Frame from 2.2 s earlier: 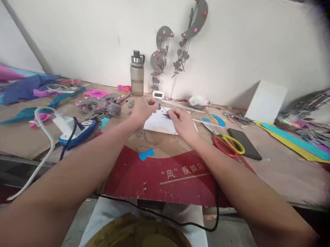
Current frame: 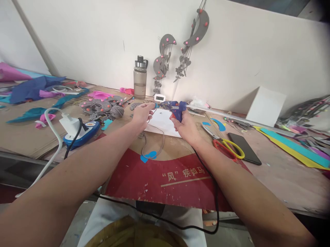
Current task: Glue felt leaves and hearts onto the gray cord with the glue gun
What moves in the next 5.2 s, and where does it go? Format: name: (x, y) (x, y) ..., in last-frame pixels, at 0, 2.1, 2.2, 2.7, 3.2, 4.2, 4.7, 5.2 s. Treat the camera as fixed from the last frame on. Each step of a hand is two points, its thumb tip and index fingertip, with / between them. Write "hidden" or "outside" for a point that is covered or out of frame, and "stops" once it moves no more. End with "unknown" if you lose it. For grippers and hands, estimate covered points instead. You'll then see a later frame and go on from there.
small blue felt heart: (156, 106) (168, 110) (169, 111) (172, 114) (174, 116) (173, 116) stops
gray yarn cord: (159, 137) (162, 135) (163, 136) (166, 138) (165, 138) (165, 139) stops
left hand: (157, 105)/(154, 107) (165, 110)/(166, 111) (166, 111)/(167, 112) (173, 113)/(174, 111) (173, 116)/(174, 115) (173, 114)/(172, 115) (171, 119)/(172, 121) (170, 115)/(169, 116)
right hand: (173, 118)/(174, 114) (173, 115)/(178, 113) (169, 117)/(176, 113) (177, 112)/(177, 114) (177, 113)/(176, 117) (175, 114)/(174, 117) (176, 117)/(175, 119) (173, 116)/(174, 119)

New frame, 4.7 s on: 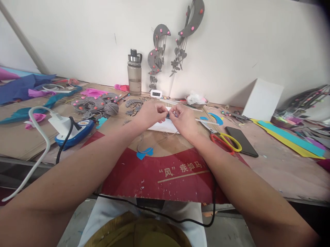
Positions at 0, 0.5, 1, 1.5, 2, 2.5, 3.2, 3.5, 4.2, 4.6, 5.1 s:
small blue felt heart: (168, 114) (167, 112) (167, 112) (169, 113) (169, 112) (167, 111) (167, 110) (153, 101) (140, 89) (148, 97) (154, 106)
gray yarn cord: (160, 137) (160, 137) (163, 136) (164, 136) (164, 137) (163, 137) (148, 138) (141, 138) (139, 137) (138, 135) (141, 138)
left hand: (167, 115)/(168, 116) (165, 111)/(165, 111) (167, 109)/(167, 111) (170, 110)/(169, 112) (170, 111)/(169, 112) (167, 110)/(166, 110) (168, 107)/(165, 110) (153, 99)/(152, 101) (140, 90)/(140, 91) (148, 95)/(146, 98) (153, 104)/(151, 108)

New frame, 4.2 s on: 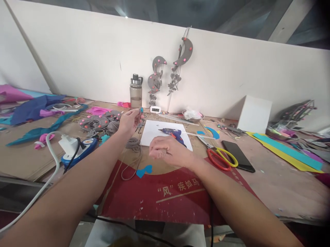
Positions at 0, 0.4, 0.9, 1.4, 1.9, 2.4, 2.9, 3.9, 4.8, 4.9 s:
blue hot glue gun: (174, 133) (173, 131) (175, 130) (175, 117) (170, 120) (170, 119) (170, 119) hidden hidden hidden
small blue felt heart: (141, 110) (148, 116) (153, 124) (150, 119) (153, 117) (155, 117) (155, 116) (156, 117) (162, 121) (163, 121)
gray yarn cord: (139, 155) (139, 152) (141, 155) (140, 153) (141, 152) (141, 151) (141, 151) (142, 151) (150, 144) (151, 145)
left hand: (141, 111)/(141, 111) (148, 115)/(147, 117) (153, 122)/(151, 125) (150, 119)/(149, 121) (153, 117)/(152, 120) (153, 118)/(153, 120) (153, 118)/(154, 120) (154, 118)/(154, 120) (159, 121)/(160, 123) (160, 121)/(161, 123)
right hand: (149, 153)/(153, 160) (177, 132)/(181, 133) (176, 137)/(180, 138) (171, 129)/(170, 124) (169, 130)/(169, 126) stops

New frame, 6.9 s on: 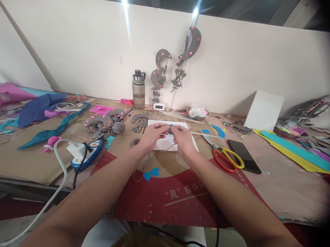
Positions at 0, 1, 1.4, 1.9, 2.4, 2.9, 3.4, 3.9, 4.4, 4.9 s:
blue hot glue gun: hidden (180, 134) (179, 133) (181, 123) (175, 121) (174, 122) (175, 122) (178, 120) (180, 129) hidden
small blue felt heart: (171, 128) (140, 112) (149, 115) (152, 119) (155, 118) (156, 118) (156, 119) (152, 117) (160, 119) (167, 125)
gray yarn cord: (164, 151) (146, 148) (149, 158) stops
left hand: (170, 126)/(169, 127) (140, 112)/(138, 113) (149, 116)/(146, 117) (153, 118)/(150, 120) (155, 119)/(152, 121) (157, 118)/(154, 120) (157, 119)/(154, 121) (154, 117)/(150, 120) (160, 119)/(158, 121) (166, 125)/(166, 126)
right hand: (170, 126)/(171, 129) (156, 147)/(155, 153) (181, 140)/(185, 140) (181, 134)/(182, 129) (172, 132)/(173, 127) (172, 132)/(172, 129) (173, 132)/(173, 128) (175, 130)/(176, 128) (179, 134)/(185, 137) (166, 131)/(171, 125)

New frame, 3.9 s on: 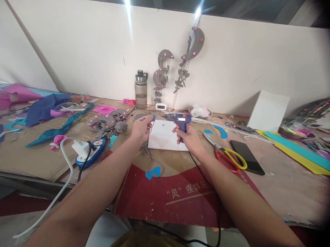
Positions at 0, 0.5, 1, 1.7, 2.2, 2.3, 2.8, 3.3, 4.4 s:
blue hot glue gun: (180, 120) (182, 129) hidden hidden hidden hidden hidden hidden hidden
small blue felt heart: (154, 117) (162, 119) (169, 125) (170, 126) (171, 129) (171, 129) (172, 131) (170, 130) (164, 128)
gray yarn cord: (151, 157) (151, 157) (152, 158) (159, 162) (161, 162) (161, 162) stops
left hand: (156, 117)/(153, 119) (162, 119)/(160, 120) (168, 125)/(168, 126) (171, 125)/(168, 127) (171, 128)/(169, 130) (171, 129)/(169, 130) (171, 132)/(173, 130) (167, 130)/(168, 132) (163, 129)/(164, 129)
right hand: (177, 130)/(178, 128) (181, 134)/(187, 137) (168, 130)/(173, 125) (174, 126)/(174, 128) (174, 127)/(173, 126) (173, 128)/(172, 129) (176, 131)/(174, 132) (173, 131)/(172, 130) (171, 133)/(169, 134)

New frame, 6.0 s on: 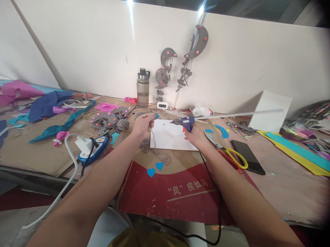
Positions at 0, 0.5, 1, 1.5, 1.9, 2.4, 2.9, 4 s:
blue hot glue gun: (185, 122) (178, 121) (177, 121) (177, 121) (177, 121) (178, 122) (183, 128) hidden
small blue felt heart: (157, 116) (158, 117) (160, 118) (158, 116) (160, 118) (156, 116) (160, 117) (170, 124)
left hand: (156, 116)/(154, 117) (159, 116)/(156, 118) (162, 118)/(159, 118) (160, 115)/(156, 118) (162, 118)/(158, 119) (157, 116)/(154, 117) (161, 117)/(158, 117) (169, 123)/(168, 124)
right hand: (185, 132)/(187, 127) (175, 131)/(175, 129) (175, 130)/(175, 128) (175, 131)/(175, 126) (175, 131)/(174, 126) (175, 131)/(175, 128) (181, 133)/(187, 138) (173, 124)/(175, 129)

